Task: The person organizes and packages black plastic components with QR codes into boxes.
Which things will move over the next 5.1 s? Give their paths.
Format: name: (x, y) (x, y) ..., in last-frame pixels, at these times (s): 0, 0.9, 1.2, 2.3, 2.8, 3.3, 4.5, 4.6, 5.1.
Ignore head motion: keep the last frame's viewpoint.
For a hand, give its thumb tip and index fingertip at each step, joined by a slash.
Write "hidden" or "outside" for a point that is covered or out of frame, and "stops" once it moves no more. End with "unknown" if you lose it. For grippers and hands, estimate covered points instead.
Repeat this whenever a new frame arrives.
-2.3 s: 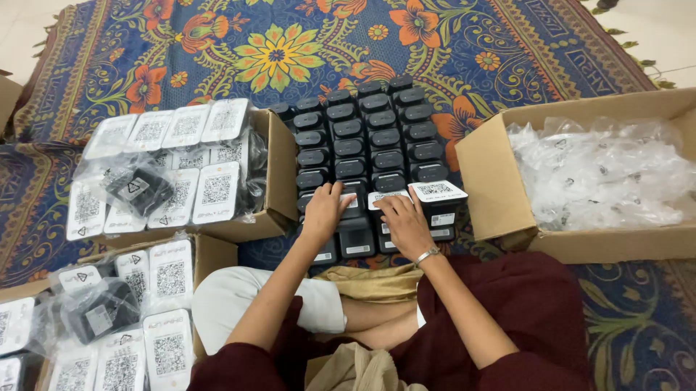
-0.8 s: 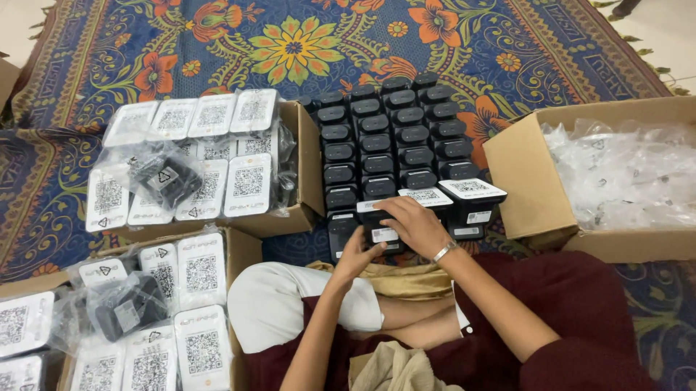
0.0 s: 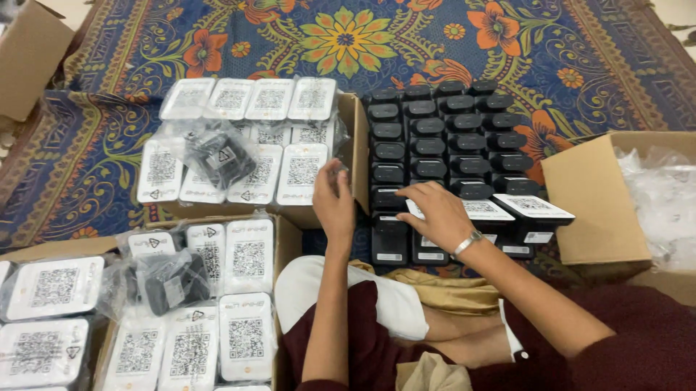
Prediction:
black QR code device: (302, 175) (334, 168) (384, 181) (419, 199) (421, 196) (430, 219) (516, 112) (493, 127) (406, 181)
clear plastic bag: (302, 175) (334, 168) (391, 178) (456, 180) (449, 184) (431, 216) (342, 159) (350, 161) (451, 203)
left hand: (345, 173)/(339, 162) (364, 181)/(307, 162) (403, 204)/(357, 152) (426, 216)/(396, 171) (433, 220)/(400, 166) (416, 237)/(424, 205) (338, 194)/(311, 168) (343, 193)/(335, 165) (370, 181)/(387, 176)
right hand: (399, 217)/(400, 195) (339, 162)/(349, 155) (380, 173)/(395, 157) (492, 172)/(456, 175) (457, 191)/(440, 170) (439, 199)/(429, 174) (541, 86)/(558, 84) (525, 98)/(528, 97) (416, 143)/(421, 143)

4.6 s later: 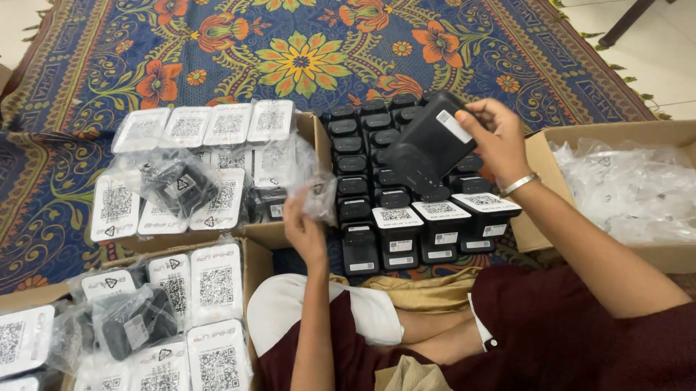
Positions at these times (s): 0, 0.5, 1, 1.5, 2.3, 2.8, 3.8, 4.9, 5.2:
black QR code device: (435, 141) (364, 197) (336, 203) (360, 197) (360, 211) (359, 214) (352, 217) (358, 223) (352, 237)
clear plastic bag: (308, 182) (409, 215) (354, 203) (295, 191) (274, 173) (280, 175) (293, 178) (320, 177) (322, 183)
left hand: (305, 214)/(294, 188) (331, 201)/(347, 194) (309, 197)/(323, 192) (289, 195)/(281, 185) (295, 189)/(280, 179) (301, 190)/(280, 177) (331, 198)/(310, 179) (325, 198)/(312, 186) (323, 202)/(313, 193)
right hand: (460, 113)/(464, 112) (369, 160)/(375, 160) (338, 226)/(337, 181) (359, 184)/(357, 174) (350, 197)/(343, 196) (348, 208)/(341, 199) (343, 230)/(337, 203) (363, 238)/(374, 222) (357, 257)/(369, 238)

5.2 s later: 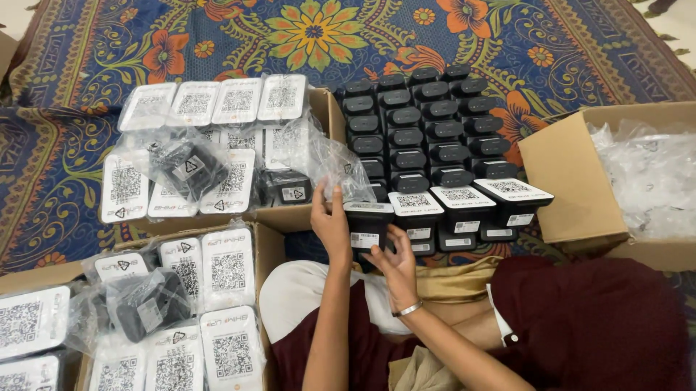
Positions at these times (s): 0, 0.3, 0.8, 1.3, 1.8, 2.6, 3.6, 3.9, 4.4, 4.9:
black QR code device: (368, 225) (370, 226) (379, 224) (393, 221) stops
clear plastic bag: (336, 168) (341, 167) (346, 159) (357, 159) (498, 177) (569, 171) hidden hidden hidden hidden
black QR code device: hidden hidden hidden hidden hidden (632, 141) (632, 141) (623, 156) (600, 187) outside
clear plastic bag: hidden hidden hidden hidden hidden (630, 142) (630, 142) (624, 156) (602, 182) outside
left hand: (337, 189)/(326, 178) (345, 193)/(329, 179) (366, 199)/(352, 179) (371, 195)/(364, 172) (509, 199)/(514, 184) (574, 225)/(588, 180) (625, 204)/(618, 192) (596, 126)/(594, 115) (558, 194)/(536, 183) (618, 160)/(619, 118)
right hand: (373, 247)/(385, 226) (374, 251)/(385, 231) (384, 249)/(390, 233) (412, 251)/(409, 237) (511, 200)/(505, 170) (671, 170)/(687, 166) outside outside outside/(695, 175) (683, 178)/(681, 174)

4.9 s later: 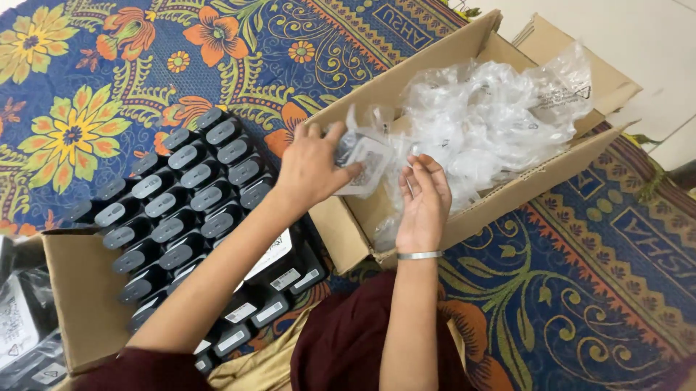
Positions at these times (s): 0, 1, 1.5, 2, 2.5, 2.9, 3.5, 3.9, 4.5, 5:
black QR code device: (362, 163) (156, 328) (148, 334) (146, 354) (124, 338) (79, 326) (7, 366) (48, 344) (102, 299) (117, 289)
clear plastic bag: (367, 155) (161, 320) (155, 334) (117, 368) (78, 335) outside outside outside outside outside
left hand: (360, 169)/(341, 124) (151, 289)/(185, 275) (132, 310)/(172, 289) (131, 313)/(178, 302) (63, 340)/(87, 320) (58, 337)/(70, 306) (111, 325)/(91, 307) (114, 329)/(93, 311) outside outside
right hand: (419, 167)/(421, 158) (275, 256)/(269, 236) (273, 296)/(274, 292) (220, 319)/(225, 284) (221, 284)/(222, 268) (174, 314)/(177, 278) (101, 360)/(43, 265) (132, 334)/(79, 280) (161, 289)/(125, 250) (163, 298)/(127, 250)

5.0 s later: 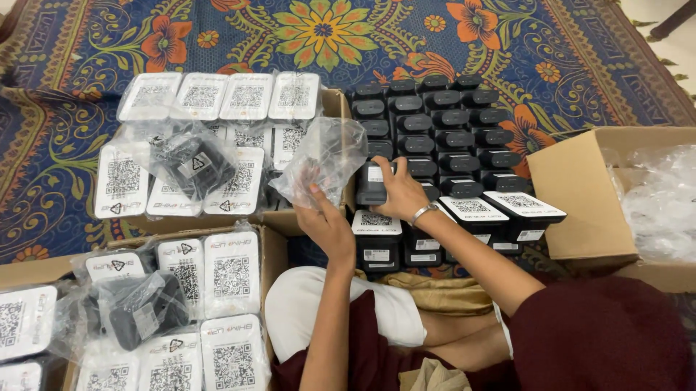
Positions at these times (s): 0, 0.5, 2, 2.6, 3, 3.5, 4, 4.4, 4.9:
clear plastic bag: (323, 163) (335, 166) (613, 219) hidden hidden hidden hidden hidden hidden
QR code device in plastic bag: (194, 164) (194, 164) (194, 164) (194, 164) (194, 164) (194, 164) (169, 154) (197, 171) (317, 166)
left hand: (313, 186)/(309, 169) (328, 186)/(324, 171) (620, 241)/(626, 210) (557, 204)/(556, 180) (393, 188)/(386, 166) (217, 185)/(204, 176) (197, 207)/(180, 201) (193, 206)/(179, 199) (281, 173)/(273, 161)
right hand: (373, 210)/(376, 159) (372, 221)/(399, 152) (572, 221)/(594, 207) (565, 208)/(577, 183) (431, 254)/(430, 228) (286, 189)/(284, 161) (176, 179)/(163, 141) (213, 183)/(208, 152) (357, 155)/(338, 154)

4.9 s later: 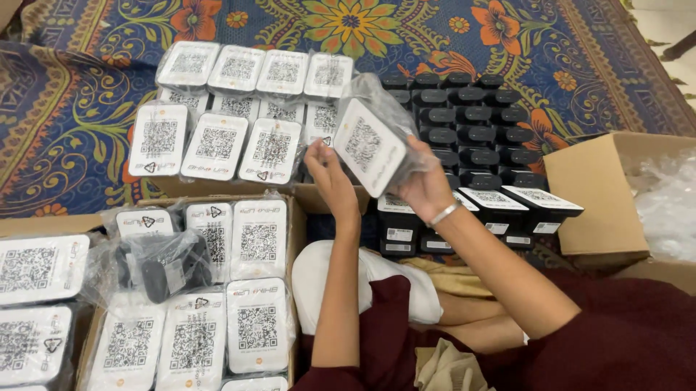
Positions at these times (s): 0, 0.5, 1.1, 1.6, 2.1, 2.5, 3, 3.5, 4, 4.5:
QR code device in plastic bag: (373, 147) (427, 186) (434, 195) (455, 205) (491, 189) (452, 193) (440, 179) (461, 199) (485, 207) (478, 191)
left hand: (328, 152)/(318, 141) (409, 176)/(422, 171) (416, 174)/(432, 178) (442, 184)/(446, 180) (485, 218)/(469, 173) (465, 218)/(457, 199) (451, 207)/(446, 196) (463, 229)/(445, 194) (465, 239)/(454, 191) (467, 220)/(456, 187)
right hand: (409, 141)/(385, 140) (475, 197)/(446, 189) (468, 253)/(464, 255) (471, 246)/(459, 222) (490, 220)/(470, 213) (470, 228)/(453, 236) (457, 232)/(444, 235) (595, 162)/(568, 151) (532, 180)/(522, 170) (494, 204)/(488, 189)

